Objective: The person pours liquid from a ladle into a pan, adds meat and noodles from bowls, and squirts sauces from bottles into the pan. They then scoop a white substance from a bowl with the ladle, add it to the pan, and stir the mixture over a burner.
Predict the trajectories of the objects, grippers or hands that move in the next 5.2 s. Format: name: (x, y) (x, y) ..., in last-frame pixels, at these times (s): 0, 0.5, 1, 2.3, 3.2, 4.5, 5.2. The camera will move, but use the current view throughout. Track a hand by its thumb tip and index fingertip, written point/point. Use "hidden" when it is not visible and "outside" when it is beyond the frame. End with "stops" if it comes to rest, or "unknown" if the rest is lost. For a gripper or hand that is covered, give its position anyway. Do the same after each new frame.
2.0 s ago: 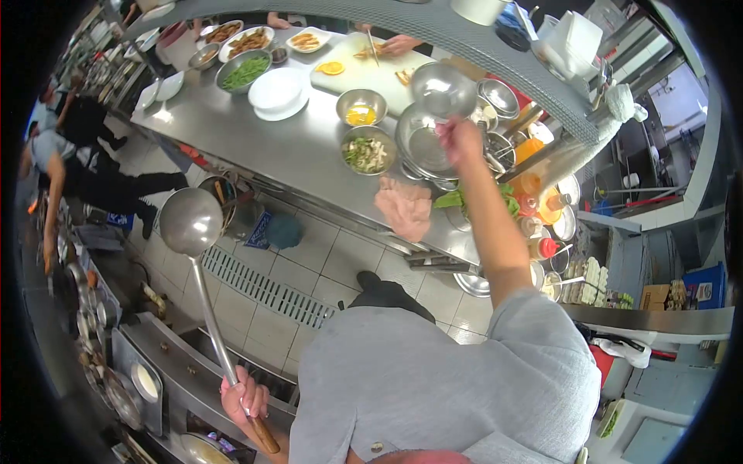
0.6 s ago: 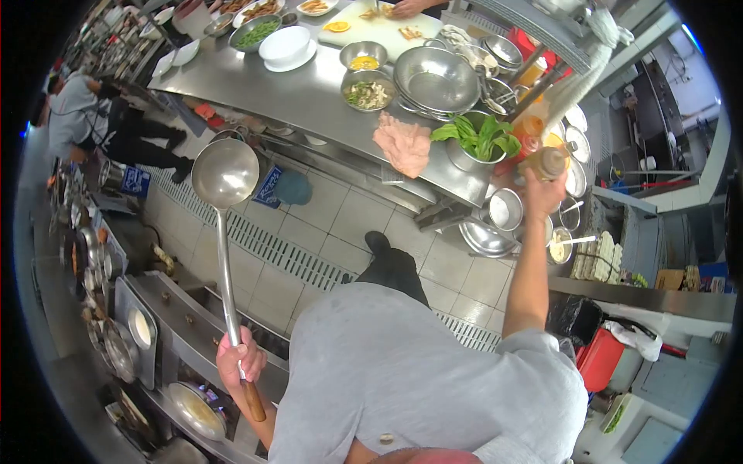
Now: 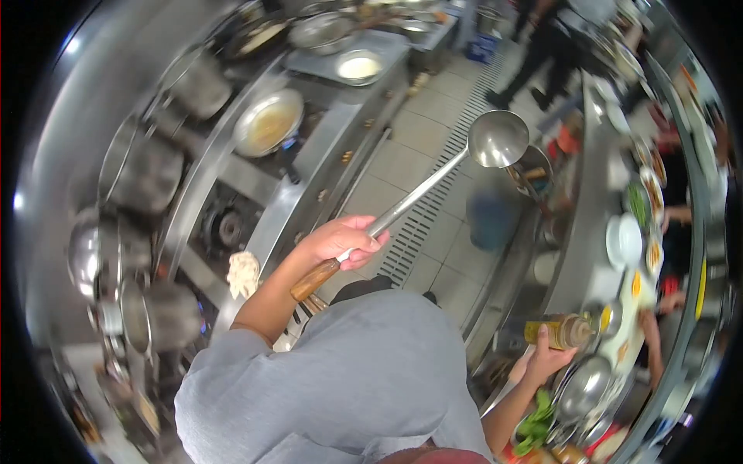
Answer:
steel ladle with wooden handle: (420, 191) (247, 169) (244, 168) (242, 162) (249, 153) (248, 160) (253, 161)
sauce squeeze bottle with yellow label: (560, 332) (322, 157) (228, 122) (252, 94) (269, 95) (471, 255) (512, 447)
left hand: (381, 247)/(380, 245) (242, 221)/(241, 221) (228, 199)/(228, 201) (237, 171)/(234, 176) (240, 176)/(238, 180) (244, 164)/(248, 175) (274, 169)/(268, 179)
right hand: (546, 328)/(573, 323) (354, 160)/(359, 140) (260, 125)/(270, 121) (280, 114)/(281, 91) (284, 111)/(293, 103) (444, 257)/(488, 252) (513, 442)/(527, 454)

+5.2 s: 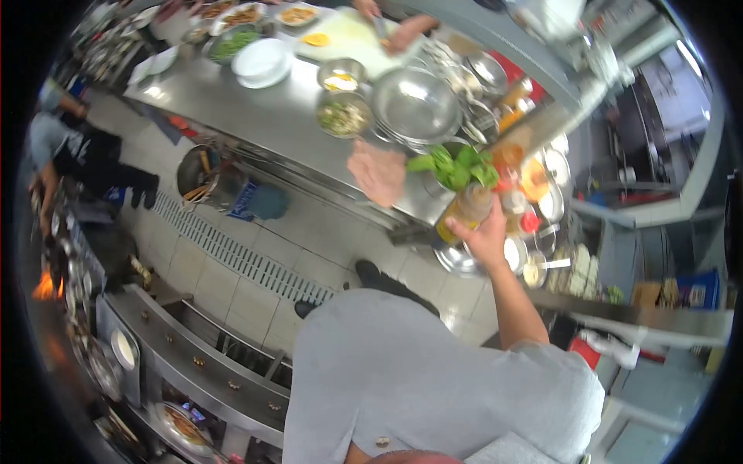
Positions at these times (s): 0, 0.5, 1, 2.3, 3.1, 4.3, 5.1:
steel ladle with wooden handle: (211, 447) (196, 439) (181, 430) (206, 442) stops
sauce squeeze bottle with yellow label: (467, 212) (516, 200) hidden hidden (484, 201) (484, 201) hidden
mesh strainer with wooden handle: (102, 362) (102, 362) (102, 362) (81, 373) (225, 116) (302, 69) (221, 85)
left hand: (206, 437)/(218, 439) (175, 431)/(182, 436) (160, 427)/(166, 427) (203, 382)/(209, 378) (208, 337)/(214, 335) (225, 316)/(232, 313) (230, 322)/(237, 321)
right hand: (452, 220)/(477, 194) (502, 196)/(525, 190) (461, 168)/(470, 156) (86, 339)/(86, 338) (260, 249)/(260, 234) (341, 157)/(335, 150) (317, 173)/(312, 164)

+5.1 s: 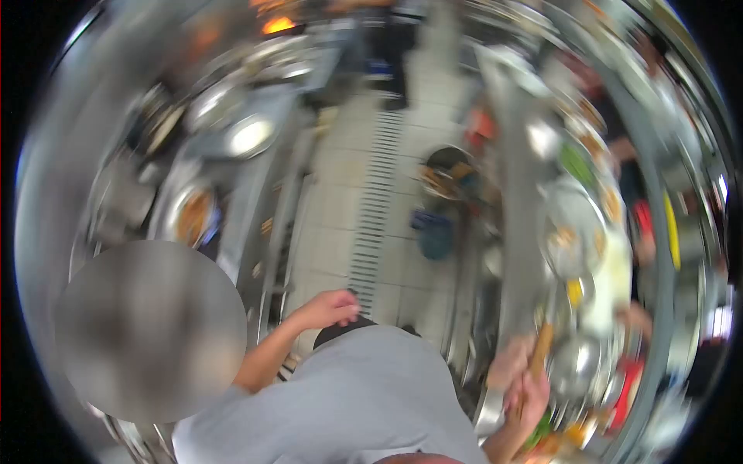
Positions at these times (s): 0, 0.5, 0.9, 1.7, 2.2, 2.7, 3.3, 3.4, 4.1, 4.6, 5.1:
mesh strainer with wooden handle: (572, 232) (277, 53) (173, 88) (171, 115) stops
left hand: (356, 309)/(355, 309) (284, 311)/(286, 314) (265, 319)/(270, 324) (258, 268)/(265, 274) (259, 265)/(267, 272) (261, 268)/(270, 276) (273, 320)/(283, 325) (273, 330)/(283, 335) (264, 326)/(276, 325) (163, 305)/(174, 295) (178, 301)/(174, 293)
right hand: (530, 373)/(531, 355) (312, 159)/(316, 147) (183, 99)/(185, 99) (177, 98)/(178, 100) (178, 99)/(179, 103) (186, 90)/(181, 108) (290, 148)/(291, 152) (287, 145)/(289, 149) (271, 226)/(277, 230) (188, 292)/(196, 291) (262, 258)/(267, 259)

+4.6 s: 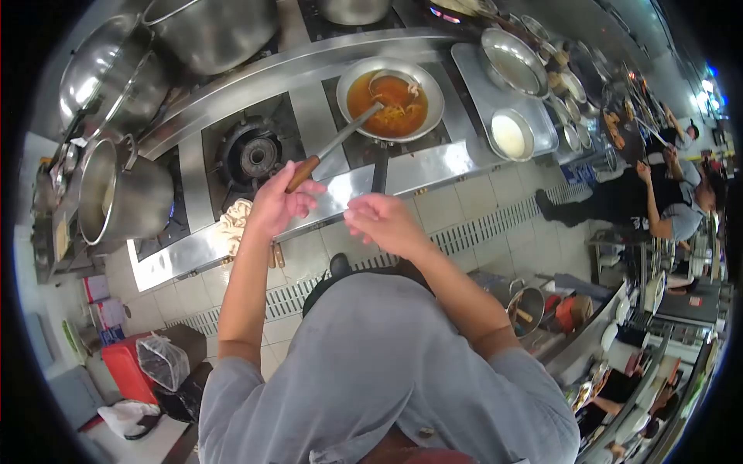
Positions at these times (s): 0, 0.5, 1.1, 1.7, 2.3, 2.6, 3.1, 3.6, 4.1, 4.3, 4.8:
steel ladle with wooden handle: (346, 133) (340, 124) (371, 145) (415, 142) (434, 135) (427, 141) (453, 112) (432, 145) (447, 122) (445, 112) (433, 146)
left hand: (288, 164)/(310, 165) (317, 191)/(316, 167) (384, 235)/(362, 185) (308, 286)/(298, 268) (315, 291)/(305, 273) (317, 293)/(307, 275) (316, 293)/(306, 277) (318, 290)/(308, 275) (324, 290)/(314, 274) stops
right hand: (352, 217)/(352, 216) (394, 214)/(392, 215) (365, 173)/(359, 178) (439, 197)/(441, 182) (454, 180)/(457, 170) (452, 174)/(452, 172) (477, 165)/(479, 138) (455, 173)/(456, 171) (479, 177)/(476, 144) (478, 175)/(474, 143) (456, 179)/(452, 172)

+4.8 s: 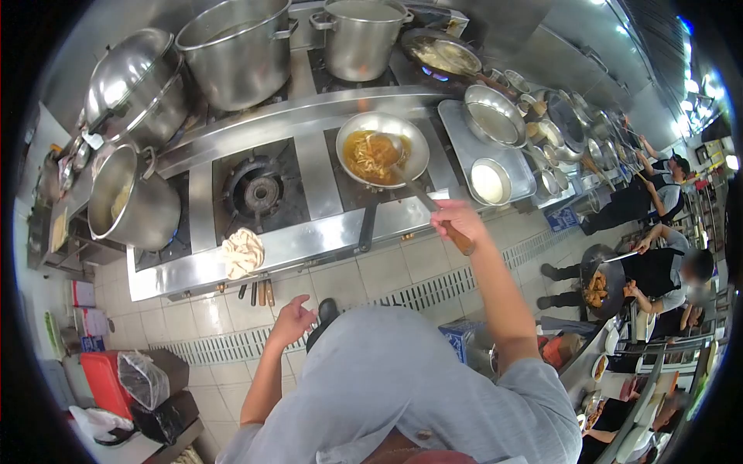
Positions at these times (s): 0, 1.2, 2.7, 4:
steel ladle with wooden handle: (418, 193) (407, 174) (385, 206) (385, 197)
mesh strainer with wooden handle: (455, 56) (455, 56) hidden (487, 58)
left hand: (316, 312)/(307, 300) (313, 317)/(307, 305) (361, 264)/(361, 265) unknown
right hand: (433, 215)/(430, 211) (418, 233)/(419, 203) (472, 352)/(478, 336) (494, 81)/(492, 82)

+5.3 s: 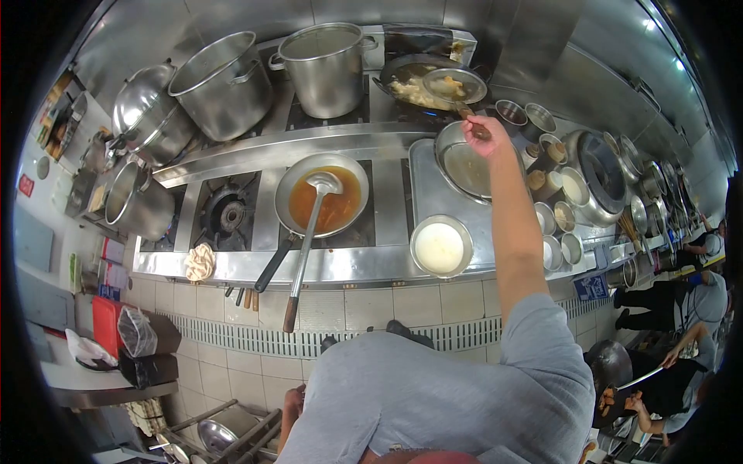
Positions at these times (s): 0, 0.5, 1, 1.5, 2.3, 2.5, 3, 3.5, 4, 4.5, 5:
mesh strainer with wooden handle: (454, 86) (454, 88) (453, 88) (453, 85) (457, 76) (459, 73) (492, 104) (511, 227) outside outside outside
right hand: (469, 116)/(470, 117) (471, 116)/(470, 118) (470, 116)/(470, 117) (469, 129)/(468, 129) (471, 142)/(472, 139) (474, 142)/(476, 140) (493, 191)/(492, 190) (444, 281)/(449, 277) outside outside outside

